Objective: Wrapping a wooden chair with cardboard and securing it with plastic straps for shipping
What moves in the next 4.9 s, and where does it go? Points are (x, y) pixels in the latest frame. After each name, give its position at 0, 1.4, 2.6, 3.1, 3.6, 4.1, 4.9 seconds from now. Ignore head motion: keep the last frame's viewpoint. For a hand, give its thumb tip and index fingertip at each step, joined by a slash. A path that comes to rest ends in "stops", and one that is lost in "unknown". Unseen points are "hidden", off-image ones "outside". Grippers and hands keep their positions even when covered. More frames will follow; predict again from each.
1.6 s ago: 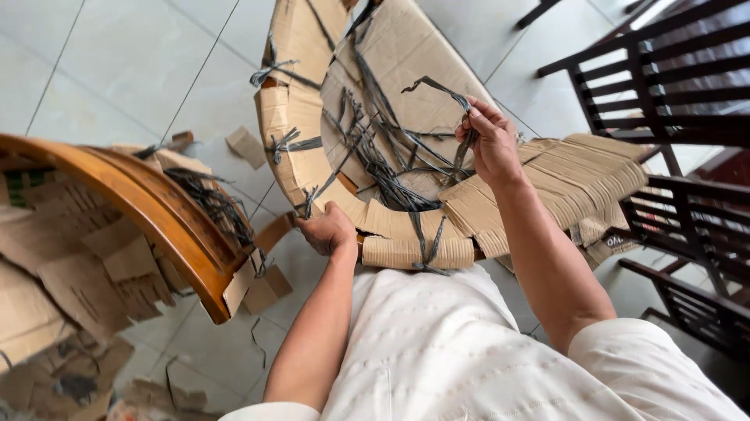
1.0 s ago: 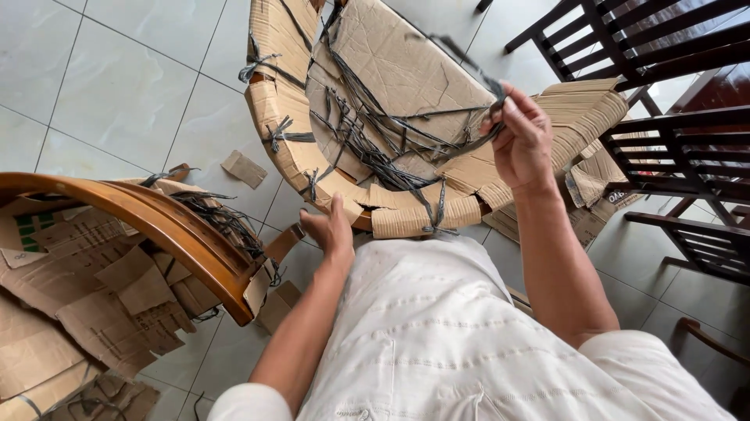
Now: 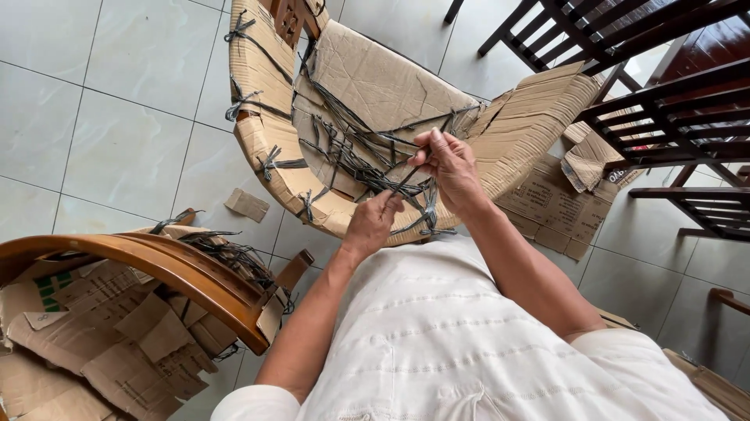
dark plastic strap: (407, 178) (421, 165) (492, 173) (425, 169) (419, 152) (414, 159) (403, 197)
creased cardboard sheet: (527, 129) (527, 129) (527, 129) (503, 138) (505, 134) (502, 135) (501, 121)
left hand: (399, 197)/(403, 209) (344, 180)/(342, 195) (488, 188)/(486, 189) (433, 153)/(434, 161) (434, 162)/(429, 166) (428, 163)/(420, 171) (420, 143)/(421, 152)
right hand: (433, 129)/(416, 139) (519, 138)/(504, 140) (513, 153)/(522, 146) (528, 125)/(554, 120) (526, 113)/(547, 119) (529, 113)/(550, 117) (528, 106)/(558, 117)

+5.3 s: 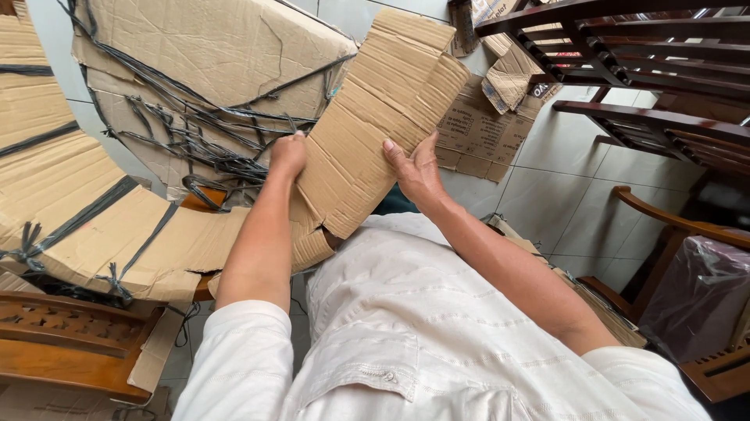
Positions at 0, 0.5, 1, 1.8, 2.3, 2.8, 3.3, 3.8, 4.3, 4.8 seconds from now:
dark plastic strap: (288, 131) (326, 130) (345, 113) (387, 113) (420, 108) (454, 113) (446, 121) (493, 111) (509, 116) (495, 105)
creased cardboard sheet: (381, 120) (399, 123) (409, 126) (404, 137) (404, 137) (404, 137) (404, 137) (404, 137) (424, 137) (454, 146)
left hand: (298, 135)/(302, 148) (345, 125)/(347, 128) (346, 116)/(346, 115) (361, 114)/(355, 120) (352, 103)/(343, 112) (358, 93)/(340, 114) (400, 86)/(375, 128) (484, 107)/(489, 93) (486, 84)/(484, 25) (503, 81)/(513, 60)
right hand: (375, 131)/(429, 123) (382, 136)/(424, 121) (402, 138)/(428, 127) (394, 119)/(394, 104) (450, 114)/(439, 126) (500, 136)/(484, 149) (506, 128)/(492, 144) (532, 110)/(516, 130) (561, 114)/(546, 143) (491, 120)/(471, 134)

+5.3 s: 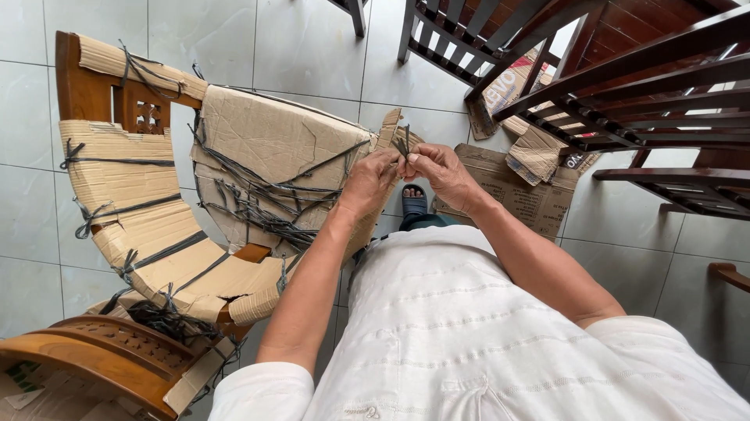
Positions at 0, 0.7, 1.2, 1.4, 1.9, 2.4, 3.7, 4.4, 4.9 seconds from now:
dark plastic strap: (404, 149) (425, 161) (414, 152) (401, 150) (385, 142) (389, 149) (385, 145) (381, 144) (386, 152)
left hand: (402, 166)/(410, 159) (396, 148)/(395, 158) (408, 162)/(415, 162) (411, 155)/(408, 172) (400, 146)/(405, 173) (400, 150)/(406, 165) (395, 149)/(394, 153) (392, 148)/(393, 154) (385, 159)/(386, 157)
right hand: (406, 154)/(405, 169) (496, 154)/(494, 174) (421, 128)/(427, 152) (395, 112)/(394, 133) (408, 155)/(402, 148) (411, 151)/(409, 152) (400, 149)/(402, 147) (400, 146)/(399, 147) (407, 157)/(401, 157)

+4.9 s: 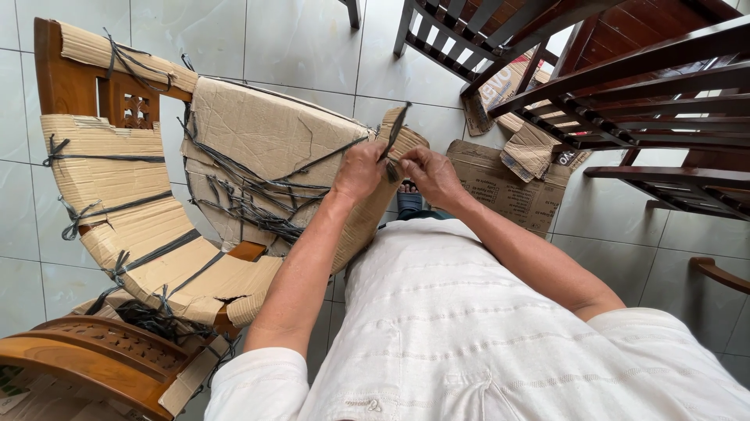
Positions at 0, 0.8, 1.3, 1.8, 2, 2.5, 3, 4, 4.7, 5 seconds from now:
dark plastic strap: (388, 152) (385, 170) (388, 174) (391, 165) (393, 162) (398, 162) (396, 161) (391, 152) (390, 158) (399, 164)
left hand: (387, 159)/(388, 157) (389, 160)/(392, 158) (390, 161)/(393, 158) (390, 161)/(386, 165) (379, 164)/(373, 172) (397, 145)/(389, 152) (387, 140)/(388, 141) (400, 152)/(407, 161) (392, 163)/(398, 154) (389, 156)/(389, 156)
right hand: (410, 158)/(403, 158) (399, 165)/(389, 159) (400, 161)/(389, 161) (411, 155)/(411, 169) (424, 158)/(423, 173) (431, 165)/(429, 179) (425, 160)/(426, 175) (404, 151)/(404, 146) (414, 178)/(403, 174) (413, 165)/(407, 161)

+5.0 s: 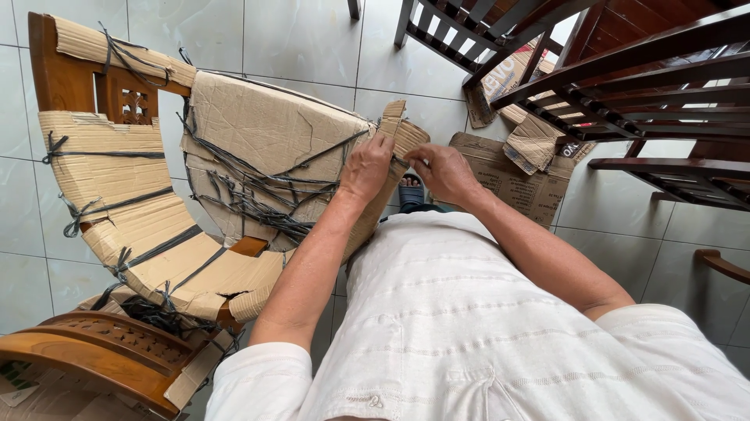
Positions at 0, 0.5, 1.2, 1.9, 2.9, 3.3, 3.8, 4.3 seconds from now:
creased cardboard sheet: (379, 189) (379, 191) (377, 191) (377, 197) (365, 200) stops
left hand: (387, 151)/(388, 150) (389, 146)/(387, 154) (391, 159)/(387, 166) (400, 168)/(394, 176) (392, 183)/(387, 189) (394, 188)/(388, 196) (365, 192)/(366, 206) (372, 235)/(349, 217)
right hand: (411, 160)/(405, 156) (389, 137)/(392, 152) (390, 153)/(389, 163) (391, 160)/(393, 167) (392, 143)/(404, 147) (396, 138)/(404, 140) (446, 127)/(444, 127) (436, 162)/(432, 159)

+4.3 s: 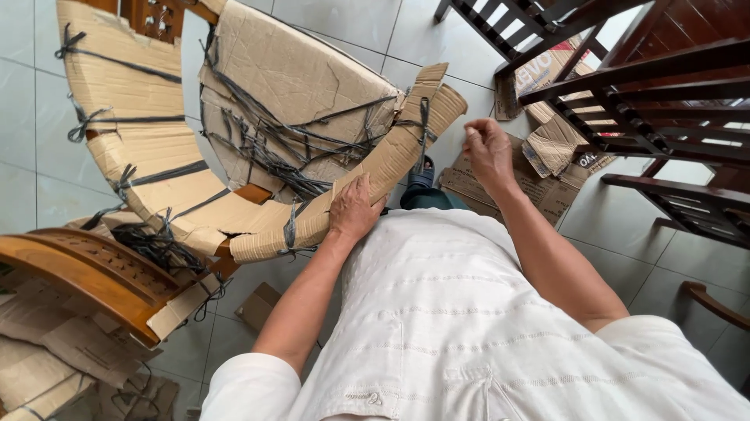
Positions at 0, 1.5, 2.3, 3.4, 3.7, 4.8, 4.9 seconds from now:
creased cardboard sheet: (393, 156) (396, 142) (370, 130) (347, 167) stops
dark plastic strap: hidden hidden (349, 155) (251, 177) (271, 153) (285, 177) (299, 175)
left hand: (387, 197)/(367, 175) (367, 217)/(353, 203) (350, 216)/(333, 197) (269, 190)/(273, 192) (265, 197)/(267, 209) (236, 206)/(244, 210) (235, 206)/(242, 211)
right hand: (472, 131)/(467, 128) (335, 178)/(342, 173) (345, 154)/(353, 147) (240, 166)/(241, 145) (251, 158)/(252, 137) (293, 160)/(290, 141) (313, 152)/(305, 136)

